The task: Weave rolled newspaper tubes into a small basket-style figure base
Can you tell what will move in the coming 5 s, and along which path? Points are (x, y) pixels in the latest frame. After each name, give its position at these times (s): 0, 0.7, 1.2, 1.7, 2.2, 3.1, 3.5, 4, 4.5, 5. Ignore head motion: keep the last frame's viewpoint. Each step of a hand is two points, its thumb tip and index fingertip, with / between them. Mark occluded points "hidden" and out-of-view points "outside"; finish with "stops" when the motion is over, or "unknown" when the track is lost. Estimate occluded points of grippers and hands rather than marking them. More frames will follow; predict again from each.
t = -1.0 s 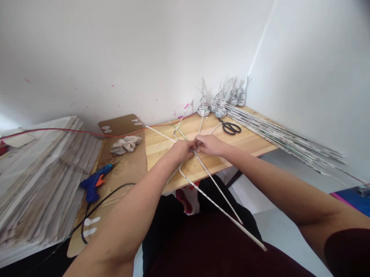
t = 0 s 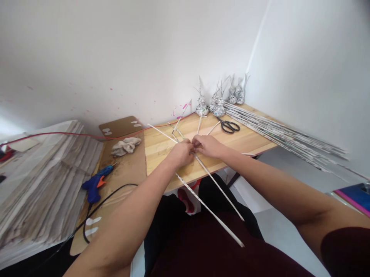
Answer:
left hand: (192, 153)/(194, 153) (191, 152)/(193, 152) (191, 153)/(194, 152) (191, 152)/(194, 152) (190, 151)/(193, 151) (190, 151)/(194, 152) (191, 151)/(194, 152) (191, 150)/(193, 145) (180, 157)/(189, 159) (175, 192)/(186, 191)
right hand: (197, 150)/(193, 145) (201, 164)/(199, 160) (205, 158)/(199, 158) (205, 158)/(200, 158) (206, 157)/(199, 159) (204, 152)/(202, 156) (197, 150)/(193, 148) (195, 152)/(193, 147) (194, 153)/(192, 148) (193, 153)/(192, 150)

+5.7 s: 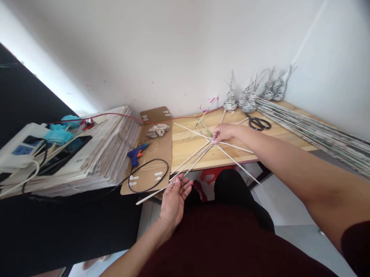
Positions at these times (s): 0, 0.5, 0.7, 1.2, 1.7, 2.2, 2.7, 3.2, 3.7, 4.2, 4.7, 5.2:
left hand: (180, 178)/(183, 176) (183, 161)/(184, 156) (193, 153)/(191, 150) (211, 142)/(210, 142) (206, 145)/(212, 142) (211, 143)/(213, 144) (209, 143)/(213, 144) (209, 139)/(212, 139) (208, 137)/(207, 138) (210, 135)/(209, 137) (208, 133)/(206, 136) (208, 131)/(206, 133)

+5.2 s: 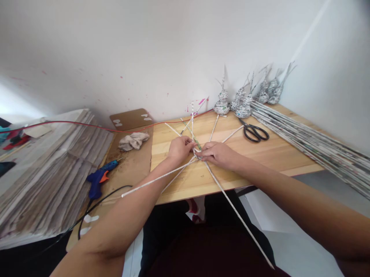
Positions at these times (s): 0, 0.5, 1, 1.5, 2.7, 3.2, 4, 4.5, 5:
left hand: (196, 143)/(194, 146) (181, 172)/(176, 172) (166, 160)/(167, 163) (196, 156)/(198, 157) (198, 177)/(202, 168) (197, 163)/(198, 165) (195, 168)/(198, 161) (206, 172)/(203, 159) (203, 171)/(203, 160)
right hand: (201, 159)/(195, 158) (199, 157)/(196, 160) (201, 158)/(194, 158) (202, 158)/(198, 153) (201, 157)/(195, 154) (200, 157)/(193, 152) (200, 160)/(197, 151) (196, 144)/(191, 143) (189, 148)/(189, 146)

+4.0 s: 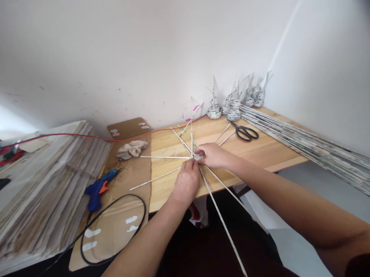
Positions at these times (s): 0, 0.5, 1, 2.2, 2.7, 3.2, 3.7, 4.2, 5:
left hand: (195, 170)/(197, 163) (205, 173)/(202, 161) (203, 172)/(202, 161) (203, 172)/(201, 161) (203, 172)/(201, 162) (203, 171)/(201, 161) (203, 171)/(201, 161) (203, 171)/(202, 161) (193, 160)/(198, 158)
right hand: (199, 162)/(195, 154) (194, 147)/(189, 147) (188, 152)/(188, 150) unknown

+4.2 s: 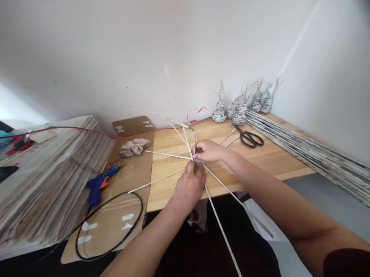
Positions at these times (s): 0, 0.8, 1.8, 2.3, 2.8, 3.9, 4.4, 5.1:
woven newspaper tube base with spokes: (198, 161) (200, 161) (200, 160) (205, 157) stops
left hand: (204, 175)/(203, 164) (195, 162)/(199, 161) (195, 162)/(197, 161) (202, 159)/(204, 159) (202, 160)/(204, 158) (206, 156)/(203, 155) stops
right hand: (194, 157)/(192, 157) (196, 155)/(194, 154) (198, 153)/(196, 154) (203, 149)/(203, 151) (204, 150)/(203, 151) (205, 148)/(205, 149) (202, 144)/(205, 144) (211, 132)/(210, 136)

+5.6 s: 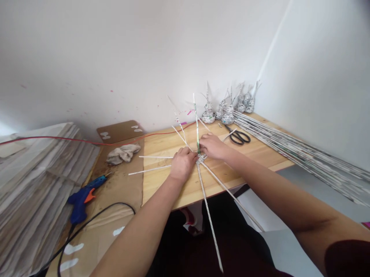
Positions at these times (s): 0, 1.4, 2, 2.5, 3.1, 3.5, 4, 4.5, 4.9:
right hand: (201, 148)/(200, 148) (200, 150)/(203, 152) (204, 154)/(204, 157) (209, 159)/(210, 154) (233, 172)/(233, 163) (216, 160)/(219, 160) (207, 156)/(209, 156) stops

